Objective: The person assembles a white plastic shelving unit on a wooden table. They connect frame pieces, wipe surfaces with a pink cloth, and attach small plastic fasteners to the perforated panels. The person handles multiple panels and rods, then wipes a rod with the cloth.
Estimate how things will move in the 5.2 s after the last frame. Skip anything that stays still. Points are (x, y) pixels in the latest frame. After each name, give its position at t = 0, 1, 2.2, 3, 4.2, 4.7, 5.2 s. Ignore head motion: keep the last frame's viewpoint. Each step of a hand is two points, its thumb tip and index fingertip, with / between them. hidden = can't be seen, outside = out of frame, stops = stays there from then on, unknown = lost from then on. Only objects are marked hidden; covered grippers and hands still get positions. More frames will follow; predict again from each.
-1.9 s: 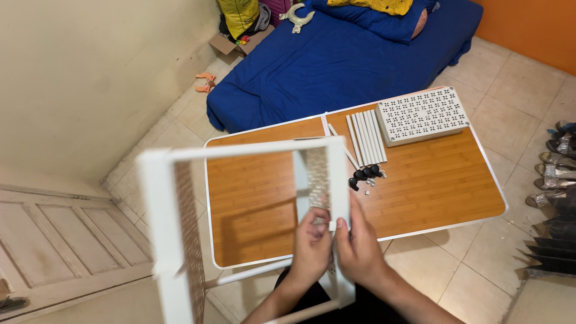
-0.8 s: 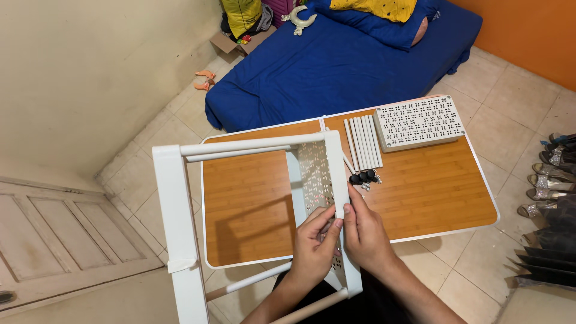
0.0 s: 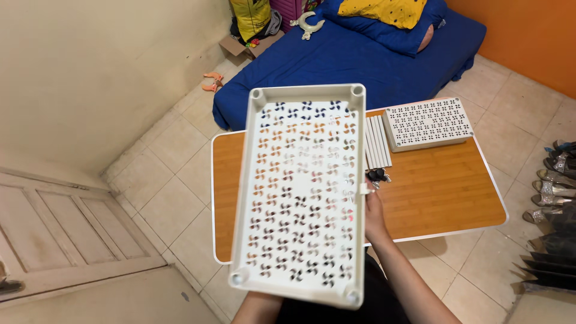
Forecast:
white plastic shelf assembly: (300, 193) (310, 185) (287, 174) (289, 173) stops
pink cloth: hidden (341, 219) (341, 219) (341, 219) (345, 209) (369, 214) (372, 220)
left hand: (283, 211)/(294, 195) (292, 205)/(290, 194) (311, 188)/(299, 160) (312, 187)/(299, 161) (331, 178)/(334, 172) (353, 203)/(367, 204) (393, 227)/(406, 217)
right hand: (354, 192)/(359, 174) (338, 185)/(339, 170) (311, 168)/(314, 150) (331, 180)/(330, 169) (356, 210)/(353, 208) (380, 198)/(383, 193) (379, 187)/(377, 182)

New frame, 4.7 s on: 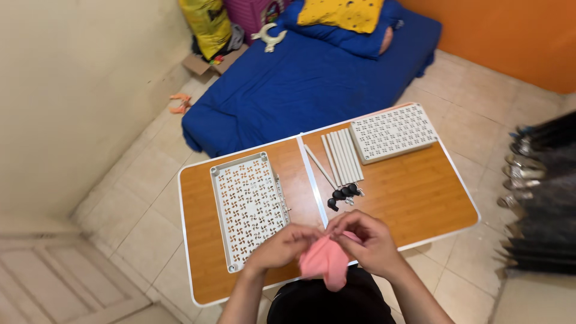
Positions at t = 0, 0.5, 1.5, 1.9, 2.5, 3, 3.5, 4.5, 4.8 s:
pink cloth: (326, 261) (326, 271) (349, 202) (326, 224) (324, 204) (290, 234) (297, 264) (389, 254) (350, 210)
white plastic rod: (320, 167) (320, 167) (325, 164) (326, 157) (315, 188) (285, 235) (288, 258) (378, 199) (394, 165)
left hand: (313, 244)/(328, 244) (345, 281)/(359, 267) (349, 201)/(345, 188) (320, 222)/(314, 215) (298, 203)/(315, 194) (249, 225)/(275, 208) (260, 224)/(276, 225) (377, 222)/(374, 219) (327, 197)/(328, 190)
right hand: (337, 239)/(339, 235) (338, 223)/(336, 218) (335, 190)/(333, 182) (343, 168)/(338, 163) (343, 212)/(334, 199) (317, 266)/(305, 266) (314, 284)/(314, 292) (382, 196)/(376, 195) (414, 170)/(410, 166)

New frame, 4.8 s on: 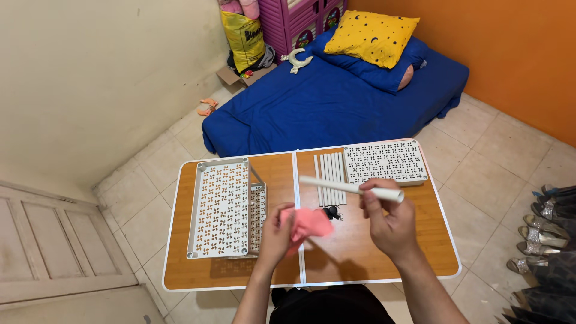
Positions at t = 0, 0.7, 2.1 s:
pink cloth: (306, 225) (290, 210) (288, 212)
white plastic rod: (349, 187) (274, 233) (276, 217)
left hand: (291, 209)/(296, 203) (262, 200)/(274, 192) (257, 206)/(272, 196)
right hand: (364, 194)/(362, 189) (290, 271)/(291, 256) (294, 255)/(292, 245)

